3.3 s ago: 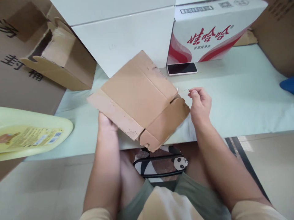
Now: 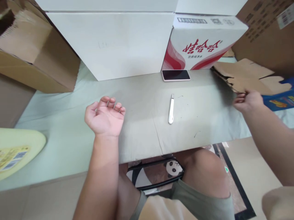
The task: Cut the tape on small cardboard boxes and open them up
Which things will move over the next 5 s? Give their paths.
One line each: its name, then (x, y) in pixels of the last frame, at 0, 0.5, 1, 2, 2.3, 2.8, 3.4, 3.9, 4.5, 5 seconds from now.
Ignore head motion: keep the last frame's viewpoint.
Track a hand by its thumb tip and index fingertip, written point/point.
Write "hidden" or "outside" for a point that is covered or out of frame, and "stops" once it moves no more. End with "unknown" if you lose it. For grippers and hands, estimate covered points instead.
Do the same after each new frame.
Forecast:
small brown cardboard box: hidden (271, 49) (249, 45) stops
small brown box with shiny tape: (39, 55) (39, 55) (39, 55) (3, 66) outside (146, 112) (143, 113) (142, 120) (130, 89) (145, 113)
left hand: (96, 99)/(103, 101) (95, 98)/(103, 102) (90, 97)/(99, 101) (6, 130)/(21, 130) (17, 133)/(32, 126) (88, 107)/(93, 95) (92, 120)/(103, 109) (114, 111)/(112, 97) (97, 100)/(112, 107) (111, 103)/(110, 103)

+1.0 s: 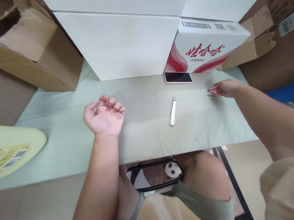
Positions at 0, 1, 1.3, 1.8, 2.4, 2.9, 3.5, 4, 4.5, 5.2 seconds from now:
small brown box with shiny tape: (41, 54) outside (44, 101) (154, 116) (150, 116) (146, 122) (135, 91) (147, 114) (143, 123) (143, 124)
white utility knife: (173, 112) (173, 112) (173, 112) (173, 112) (173, 112) (173, 112) (173, 112) (173, 112) (173, 112) (165, 103)
left hand: (93, 97)/(101, 102) (7, 129)/(22, 129) (18, 132)/(33, 125) (92, 108)/(97, 95) (97, 121)/(107, 110) (117, 112)/(115, 98) (100, 100)/(114, 108) (114, 103)/(112, 104) (122, 112)/(113, 96) (124, 114)/(117, 98)

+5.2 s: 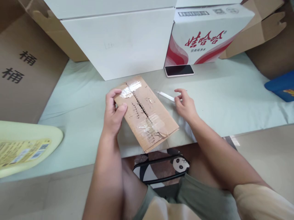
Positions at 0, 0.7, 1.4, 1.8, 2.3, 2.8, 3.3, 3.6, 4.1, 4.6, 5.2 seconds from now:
small brown box with shiny tape: (145, 113) (156, 118) (157, 119) (158, 120) stops
white utility knife: (167, 97) (164, 72) (169, 99) (173, 102) (170, 101) (175, 102) (177, 102) (174, 102) (183, 102) (177, 103) (199, 84)
left hand: (127, 106)/(120, 92) (136, 109)/(132, 94) (139, 109)/(135, 95) (140, 108)/(136, 95) (140, 108)/(136, 96) (141, 108)/(136, 95) (141, 108)/(136, 96) (141, 108)/(136, 96) (142, 109)/(137, 96) (141, 108)/(137, 95) (138, 107)/(133, 95)
right hand: (176, 99)/(173, 93) (175, 85)/(171, 80) (166, 98)/(163, 101) (169, 101)/(165, 104) (168, 102)/(164, 104) (171, 102)/(165, 105) (175, 102)/(169, 106) (169, 104)/(163, 106) (181, 102)/(173, 108) (172, 103)/(166, 106) (200, 86)/(190, 83)

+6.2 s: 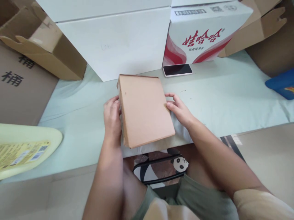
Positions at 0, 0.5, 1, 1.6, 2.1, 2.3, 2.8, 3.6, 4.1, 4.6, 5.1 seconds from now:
small brown box with shiny tape: (145, 110) (148, 105) (143, 105) (142, 105) (147, 100) (137, 97) (137, 94) (146, 93) (143, 109) (133, 102) (139, 91)
right hand: (164, 103)/(164, 96) (180, 94)/(171, 90) (170, 98)/(163, 94) (169, 98)/(163, 93) (190, 91)/(177, 93) (181, 103)/(163, 101) (161, 110)/(166, 90) (178, 92)/(173, 94) (183, 93)/(178, 97) (182, 89)/(182, 90) (181, 96)/(175, 97)

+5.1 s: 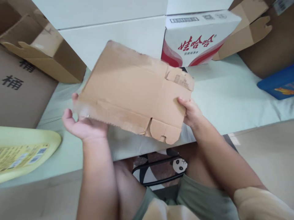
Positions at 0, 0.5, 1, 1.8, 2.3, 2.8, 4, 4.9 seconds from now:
small brown box with shiny tape: (137, 93) (280, 53) (237, 29) stops
small brown box with notched flaps: (51, 53) (51, 53) (51, 53) (51, 53) (51, 53) (51, 53) (117, 102) (128, 104)
left hand: (66, 107)/(76, 96) (67, 106)/(80, 96) (71, 104)/(91, 98) (35, 117)/(53, 113) (34, 119)/(46, 116) (23, 118)/(37, 116) (64, 99)/(81, 101) (60, 106)/(76, 107)
right hand: (177, 97)/(172, 98) outside (231, 60)/(229, 60) unknown

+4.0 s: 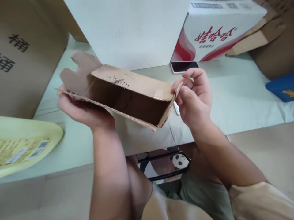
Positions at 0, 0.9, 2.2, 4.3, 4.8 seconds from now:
small brown box with notched flaps: (124, 95) (136, 96) (135, 92) (143, 104) (128, 101)
left hand: (73, 85)/(92, 88) (71, 92)/(89, 95) (77, 93)/(95, 93) (125, 93)/(124, 82) unknown
right hand: (177, 81)/(175, 80) (197, 105)/(180, 84) (189, 99)/(184, 77) (184, 103)/(178, 96) (177, 97)/(168, 98)

